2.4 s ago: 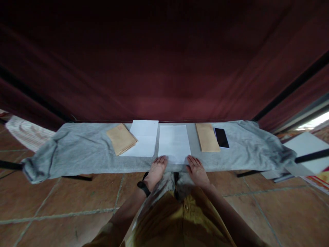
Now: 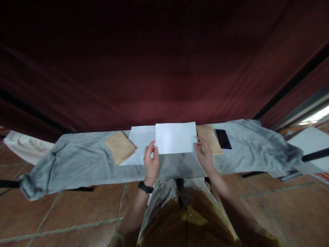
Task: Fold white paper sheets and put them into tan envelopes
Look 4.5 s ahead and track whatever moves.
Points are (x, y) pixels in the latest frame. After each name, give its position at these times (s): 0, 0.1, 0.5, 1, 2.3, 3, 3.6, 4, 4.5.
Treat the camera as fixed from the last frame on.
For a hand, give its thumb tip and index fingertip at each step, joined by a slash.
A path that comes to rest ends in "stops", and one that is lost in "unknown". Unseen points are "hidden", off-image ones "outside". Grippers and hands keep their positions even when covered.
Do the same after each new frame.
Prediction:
white paper sheet: (176, 138) (176, 133) (177, 147) (178, 152) stops
left hand: (156, 149)/(155, 143) (153, 145)/(149, 139) (157, 141)/(157, 138) (162, 151)/(163, 145) (176, 176)/(181, 167) (176, 167)/(177, 157) (171, 159)/(166, 150) (181, 143)/(176, 137) (172, 140)/(168, 134)
right hand: (196, 145)/(196, 139) (199, 142)/(200, 134) (194, 138)/(192, 134) (190, 143)/(188, 140) (188, 157)/(189, 149) (179, 159)/(178, 151) (186, 157)/(189, 148) (186, 157)/(189, 148) (177, 141)/(176, 136)

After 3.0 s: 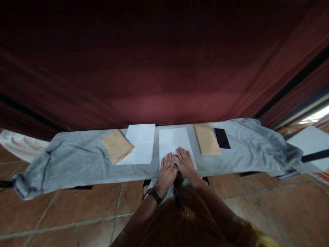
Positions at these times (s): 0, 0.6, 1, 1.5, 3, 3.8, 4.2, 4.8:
left hand: (173, 167)/(175, 156) (168, 158)/(163, 150) (179, 142)/(174, 136) (169, 139)/(166, 133) (172, 140)/(166, 134) (174, 158)/(171, 149) (167, 171)/(164, 160) (160, 172)/(168, 166)
right hand: (177, 158)/(176, 151) (184, 157)/(187, 148) (183, 157)/(187, 147) (174, 140)/(174, 135) (177, 148)/(179, 140) (181, 148)/(185, 140) (186, 154)/(188, 147) (192, 168)/(189, 160)

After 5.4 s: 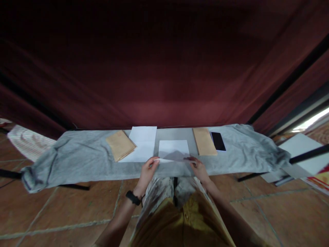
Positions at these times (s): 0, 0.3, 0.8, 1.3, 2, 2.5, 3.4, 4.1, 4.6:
left hand: (158, 161)/(159, 159) (161, 157)/(159, 150) (161, 158)/(159, 149) (162, 159)/(163, 152) (169, 159)/(166, 151) (180, 150)/(176, 144) (169, 151)/(169, 144) (172, 151)/(168, 144) (173, 151)/(168, 143)
right hand: (191, 163)/(187, 159) (190, 155)/(189, 157) (189, 157)/(189, 153) (189, 156)/(188, 152) (180, 157)/(183, 149) (182, 157)/(185, 149) (171, 149)/(171, 144) (180, 148)/(184, 142) (179, 155)/(179, 147)

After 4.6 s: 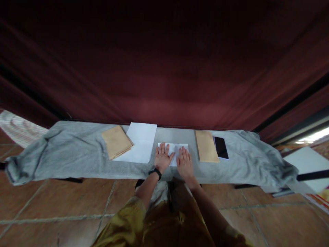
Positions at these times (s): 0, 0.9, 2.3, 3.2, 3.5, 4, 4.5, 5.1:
left hand: (173, 154)/(168, 145) (176, 171)/(175, 161) (175, 170)/(173, 159) (174, 158)/(174, 150) (173, 172)/(175, 162) stops
right hand: (178, 159)/(180, 150) (178, 164)/(180, 154) (178, 161)/(179, 152) (177, 160)/(178, 151) (177, 159)/(178, 151) (173, 154)/(171, 147) (176, 148)/(177, 141) (178, 166)/(178, 157)

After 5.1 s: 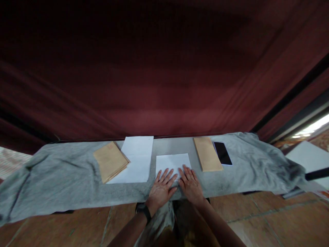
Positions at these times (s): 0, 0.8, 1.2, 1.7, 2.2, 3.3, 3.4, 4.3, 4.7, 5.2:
left hand: (175, 189)/(178, 176) (186, 174)/(184, 165) (174, 165)/(170, 155) (172, 173)/(171, 163) (172, 173)/(170, 162) unknown
right hand: (180, 180)/(179, 169) (183, 184)/(183, 174) (182, 184)/(182, 172) (177, 170)/(176, 162) (181, 166)/(185, 156) (180, 186)/(179, 176) (180, 186)/(179, 175) (188, 170)/(185, 170) (197, 177)/(197, 169) (178, 171)/(178, 162)

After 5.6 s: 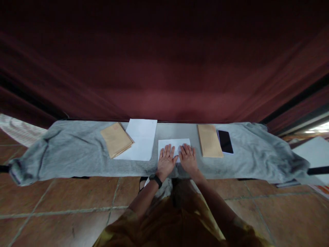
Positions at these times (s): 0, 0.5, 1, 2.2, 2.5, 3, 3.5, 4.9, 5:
left hand: (176, 157)/(174, 148) (177, 158)/(175, 148) (175, 158)/(174, 150) (169, 154)/(167, 146) (172, 158)/(172, 149) (173, 158)/(172, 149) (174, 158)/(172, 148) (181, 154)/(178, 145) (181, 151)/(178, 143)
right hand: (180, 154)/(180, 146) (184, 143)/(182, 139) (183, 141)/(183, 139) (178, 154)/(178, 145) (176, 152)/(176, 145) (178, 149)/(180, 141) (186, 150)/(190, 143) (181, 160)/(185, 151) (181, 160)/(185, 151)

